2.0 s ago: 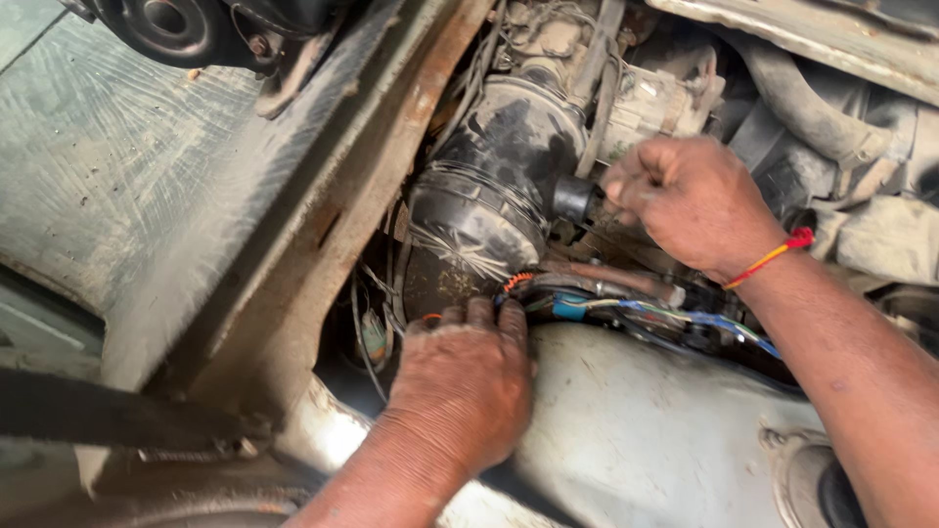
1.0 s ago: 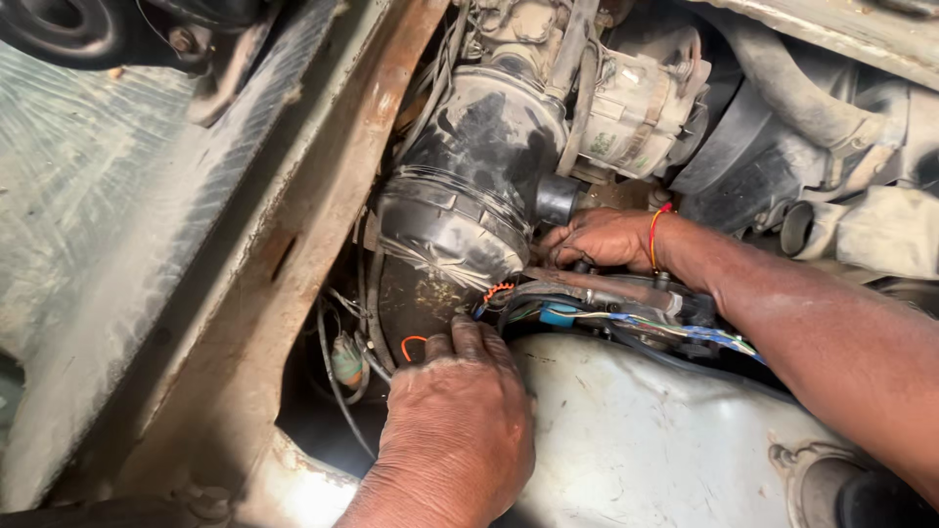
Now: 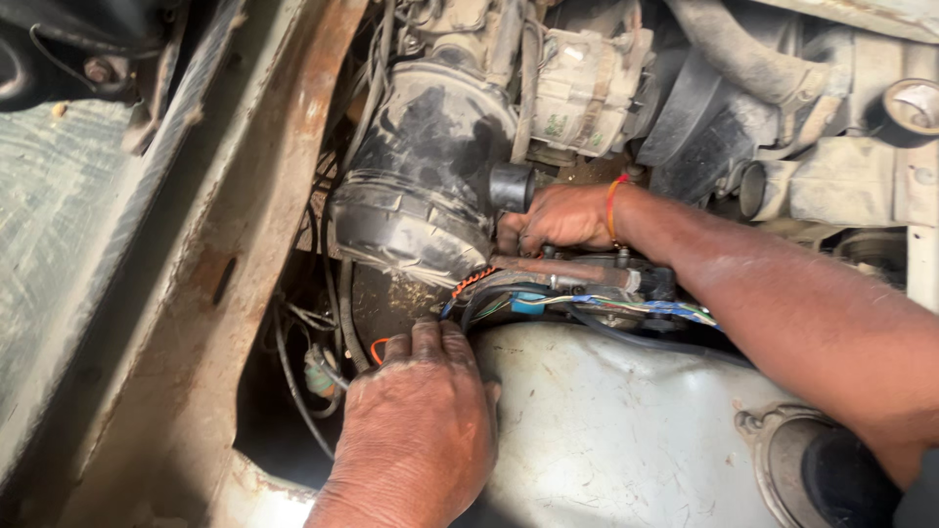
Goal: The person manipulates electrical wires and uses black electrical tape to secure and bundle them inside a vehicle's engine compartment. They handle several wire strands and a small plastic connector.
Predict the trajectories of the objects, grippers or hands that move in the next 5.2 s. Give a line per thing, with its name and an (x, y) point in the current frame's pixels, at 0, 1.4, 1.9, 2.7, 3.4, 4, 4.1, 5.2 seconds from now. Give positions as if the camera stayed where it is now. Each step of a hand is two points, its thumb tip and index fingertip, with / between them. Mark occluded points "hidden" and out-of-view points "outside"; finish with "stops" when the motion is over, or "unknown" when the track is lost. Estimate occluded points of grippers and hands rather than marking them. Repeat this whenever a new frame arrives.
left hand: (486, 393)/(439, 331) (487, 396)/(434, 325) (484, 395)/(435, 325) (488, 396)/(437, 318) (485, 392)/(434, 325) (451, 342)/(421, 294) (457, 343)/(426, 300) (551, 327)/(535, 283)
right hand: (527, 258)/(511, 260) (524, 254)/(523, 254) (540, 253)/(517, 255) (531, 259)/(527, 256) (536, 264)/(535, 262) (549, 227)/(548, 222) (556, 220)/(545, 213) (719, 358)/(696, 318)

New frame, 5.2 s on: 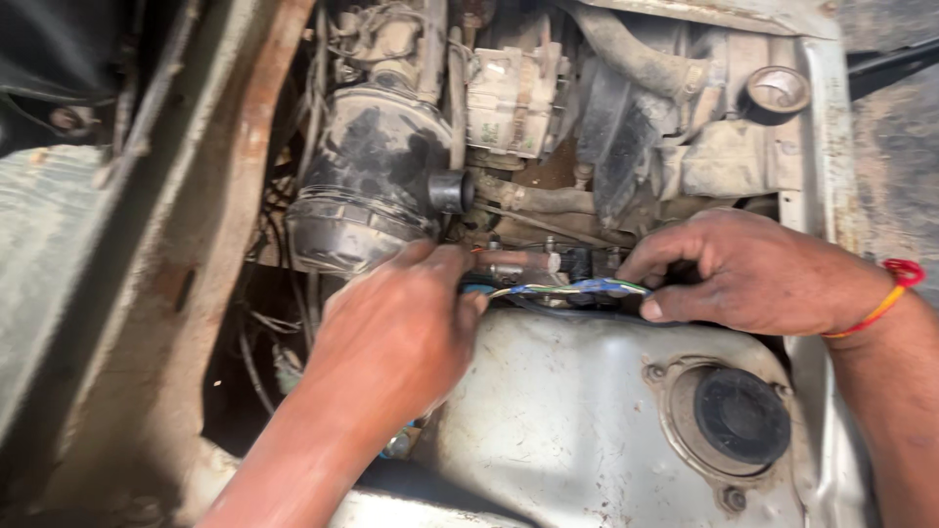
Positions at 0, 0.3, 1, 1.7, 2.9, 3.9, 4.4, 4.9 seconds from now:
bundle of blue, green and black wires: (575, 289) (553, 333) (554, 315) (559, 306) (730, 303) (676, 293) (717, 297) (477, 278)
left hand: (475, 298)/(462, 263) (498, 303)/(490, 297) (412, 264)/(400, 248) (413, 315)/(418, 289) (426, 296)/(435, 284) (445, 314)/(446, 275) (437, 313)/(441, 297) (437, 321)/(436, 305)
right hand: (636, 316)/(620, 285) (629, 338)/(617, 337) (618, 341)/(601, 309) (599, 335)/(569, 297) (506, 314)/(491, 296) (459, 338)/(475, 276) (463, 339)/(496, 304) (462, 343)/(491, 301)

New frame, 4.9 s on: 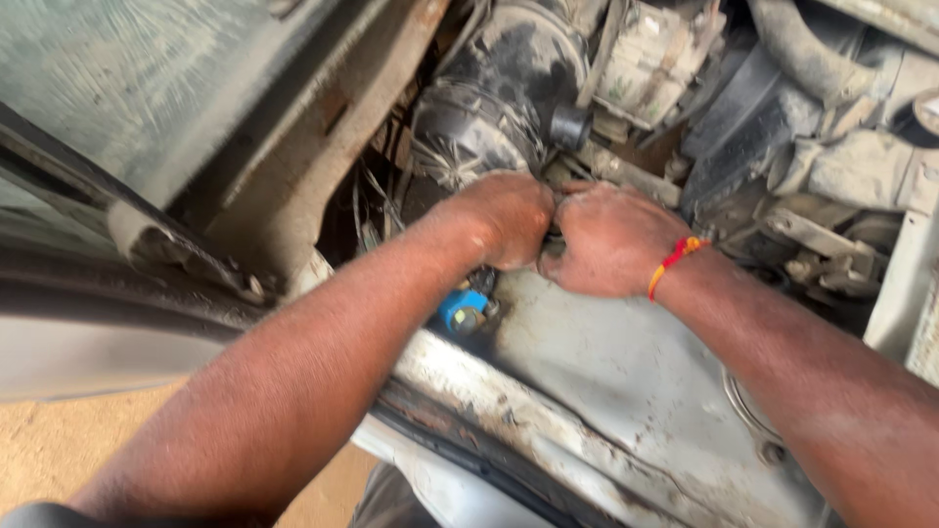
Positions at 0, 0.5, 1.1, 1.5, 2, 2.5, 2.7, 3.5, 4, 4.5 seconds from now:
bundle of blue, green and black wires: (555, 235) (773, 303) (554, 231) (613, 251) (605, 256) (584, 240) (575, 239) (646, 270) (693, 273) (696, 266)
left hand: (522, 250)/(523, 237) (525, 265)/(517, 246) (514, 234)/(517, 234) (515, 227)/(518, 222) (505, 234)/(519, 234) (504, 227)/(507, 226) (500, 234)/(503, 230) (504, 225)/(500, 225) (631, 250)/(623, 239) (637, 247)/(630, 236)
right hand: (545, 268)/(578, 244) (537, 279)/(581, 252) (560, 277)/(588, 251) (641, 269)/(655, 250) (642, 279)/(650, 267) (598, 290)/(620, 247) (586, 296)/(613, 258) (763, 239)/(756, 209) (780, 321)/(741, 288) (788, 290)/(777, 242)

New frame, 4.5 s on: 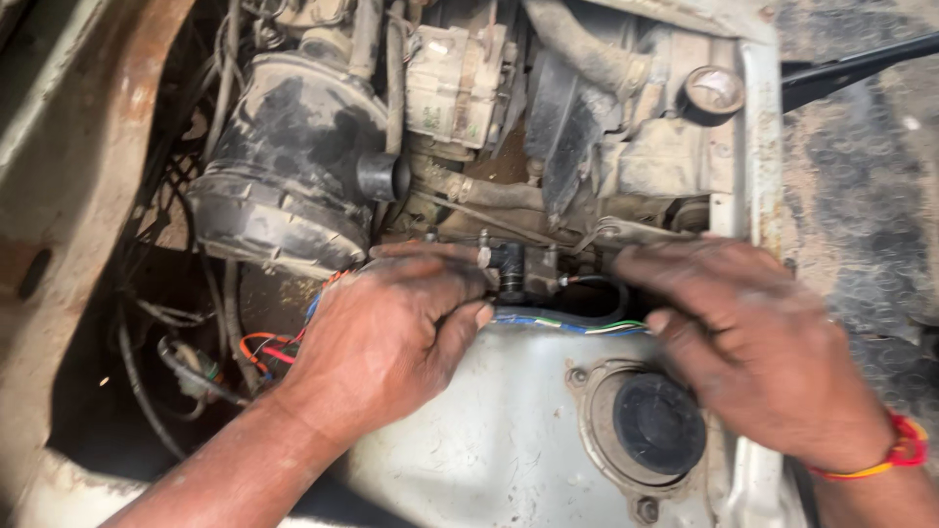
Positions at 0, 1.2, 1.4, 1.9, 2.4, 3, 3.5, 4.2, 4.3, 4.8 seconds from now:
bundle of blue, green and black wires: (550, 321) (542, 338) (542, 323) (538, 326) (543, 324) (564, 325) (546, 313) (541, 327) (539, 327) (551, 322)
left hand: (480, 318)/(473, 302) (465, 352)/(484, 303) (468, 337)/(486, 303) (464, 335)/(484, 301) (462, 324)/(478, 303) (464, 315)/(478, 303) (443, 302)/(454, 302) (432, 323)/(444, 311) (441, 319)/(445, 316) (459, 314)/(465, 298)
right hand: (655, 318)/(632, 265) (640, 347)/(644, 335) (635, 324)/(646, 310) (630, 343)/(644, 312) (647, 343)/(643, 309) (695, 333)/(673, 295) (867, 344)/(870, 348) (825, 341)/(814, 327) (841, 282)/(834, 266) (689, 126)/(715, 88)

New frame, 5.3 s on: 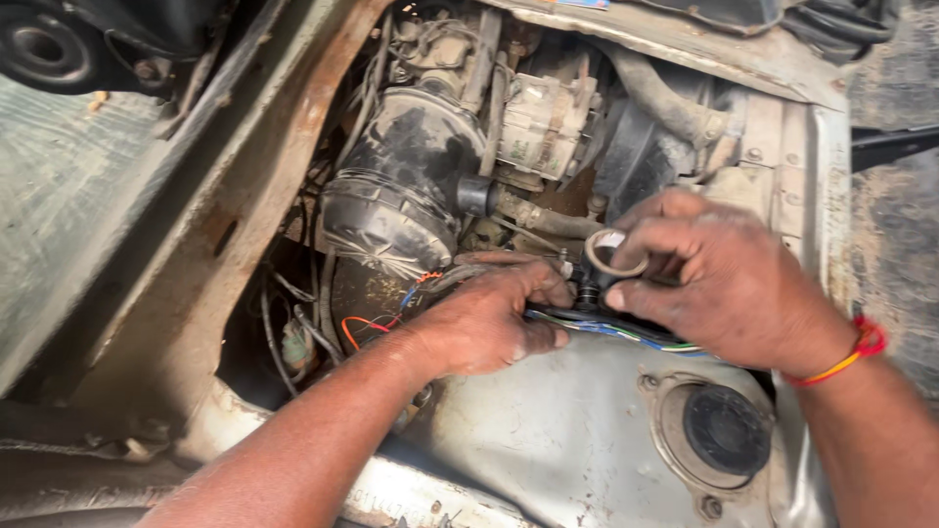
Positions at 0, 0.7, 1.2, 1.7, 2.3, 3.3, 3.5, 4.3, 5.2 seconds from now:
roll of black electrical tape: (616, 257) (596, 271) (608, 290) (634, 293) (606, 359) (606, 346) (594, 346) stops
bundle of blue, green and black wires: (609, 329) (586, 335) (586, 335) (607, 333) (566, 332) (556, 330) (559, 329) stops
left hand: (554, 345)/(552, 311) (566, 304)/(548, 292) (550, 294)/(541, 295) (540, 344)/(564, 301) (545, 342)/(571, 315) (555, 350)/(563, 324) (553, 348)/(562, 317) (564, 345)/(575, 317) (564, 335)/(585, 317)
right hand: (611, 302)/(620, 273) (591, 313)/(606, 277) (601, 337)/(620, 300) (639, 328)/(645, 306) (609, 383)/(659, 385) (608, 364)/(648, 358) (582, 377)/(610, 334) (562, 388)/(592, 323) (598, 390)/(592, 330)

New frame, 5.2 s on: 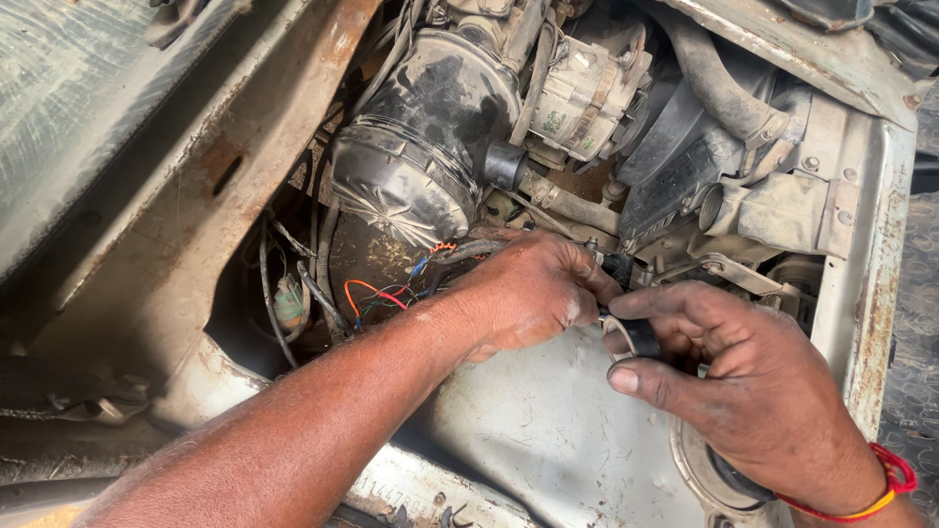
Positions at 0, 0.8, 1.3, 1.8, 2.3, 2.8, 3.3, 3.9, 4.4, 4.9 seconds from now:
roll of black electrical tape: (629, 339) (638, 316) (634, 277) (623, 254) (619, 259) (615, 249) (631, 242) (653, 254) stops
bundle of blue, green and black wires: (603, 312) (598, 306) (640, 327) stops
left hand: (595, 319)/(616, 303) (600, 330)/(612, 277) (599, 322)/(595, 281) (614, 308)/(590, 277) (610, 301)/(592, 280) (611, 298)/(600, 272) (603, 296)/(595, 259) (610, 296)/(601, 275) (614, 298)/(608, 291) (621, 302)/(600, 302)
right hand: (624, 382)/(626, 318) (668, 319)/(647, 281) (660, 277)/(648, 245) (642, 252)/(633, 222) (627, 265)/(622, 230) (629, 283)/(628, 219) (652, 276)/(654, 193) (646, 281)/(654, 220) (657, 277)/(653, 231) (645, 302)/(667, 275)

